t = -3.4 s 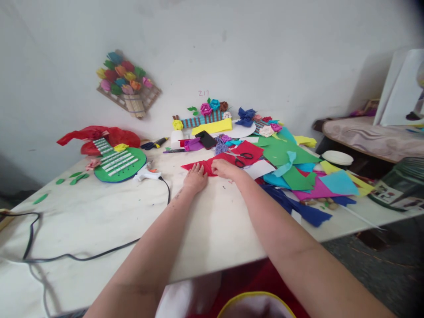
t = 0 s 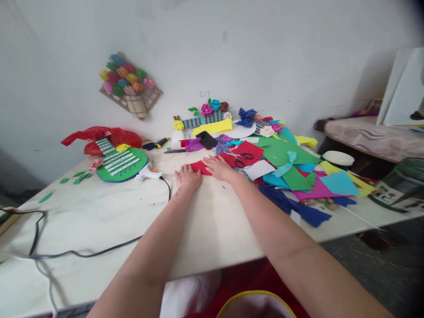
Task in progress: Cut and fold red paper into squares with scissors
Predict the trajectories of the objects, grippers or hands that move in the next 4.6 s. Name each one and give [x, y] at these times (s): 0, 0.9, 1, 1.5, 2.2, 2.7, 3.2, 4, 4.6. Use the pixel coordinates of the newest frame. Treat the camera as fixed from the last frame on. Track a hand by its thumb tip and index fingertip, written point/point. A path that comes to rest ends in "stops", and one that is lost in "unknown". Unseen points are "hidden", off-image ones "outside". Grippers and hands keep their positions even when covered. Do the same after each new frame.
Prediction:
red paper strip: [203, 167] [213, 161] [214, 161] [216, 161] [218, 159] [219, 158] [215, 163] stops
right hand: [207, 168]/[201, 161] [205, 174]/[201, 169] [205, 174]/[200, 169] [205, 173]/[200, 169] [204, 171]/[201, 162] [207, 165]/[203, 159] [238, 161]/[241, 156] [242, 157]/[243, 155] unknown

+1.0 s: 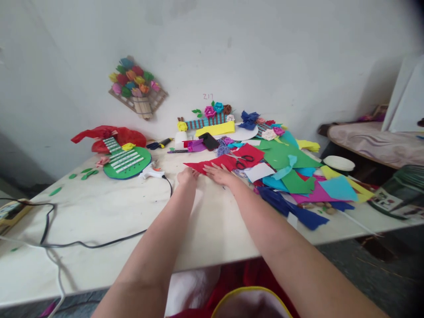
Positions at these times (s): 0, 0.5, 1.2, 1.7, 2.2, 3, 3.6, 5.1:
black-handled scissors: [242, 161] [242, 161] [242, 161] [242, 161] [238, 159] [239, 157] hidden [218, 164]
left hand: [191, 169]/[192, 166] [207, 164]/[202, 168] [202, 160]/[200, 161] [201, 160]/[201, 158] [201, 159]/[201, 159] [200, 159]/[199, 156] [198, 159]/[197, 154] [191, 158]/[190, 155]
right hand: [206, 174]/[202, 169] [206, 173]/[202, 169] [206, 171]/[203, 162] [209, 166]/[205, 160] [239, 163]/[242, 158] [243, 159]/[245, 157] unknown

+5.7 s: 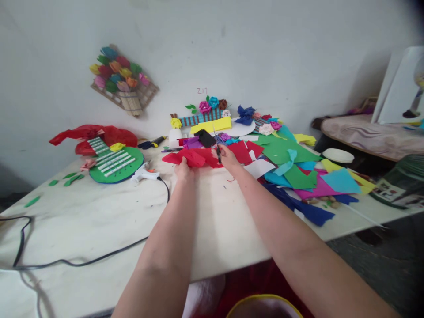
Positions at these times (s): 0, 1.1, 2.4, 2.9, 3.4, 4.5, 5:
black-handled scissors: [218, 152] [217, 168] [215, 167] stops
right hand: [213, 150]/[212, 149] [210, 166]/[211, 174] [209, 164]/[209, 172] [207, 166]/[211, 174] stops

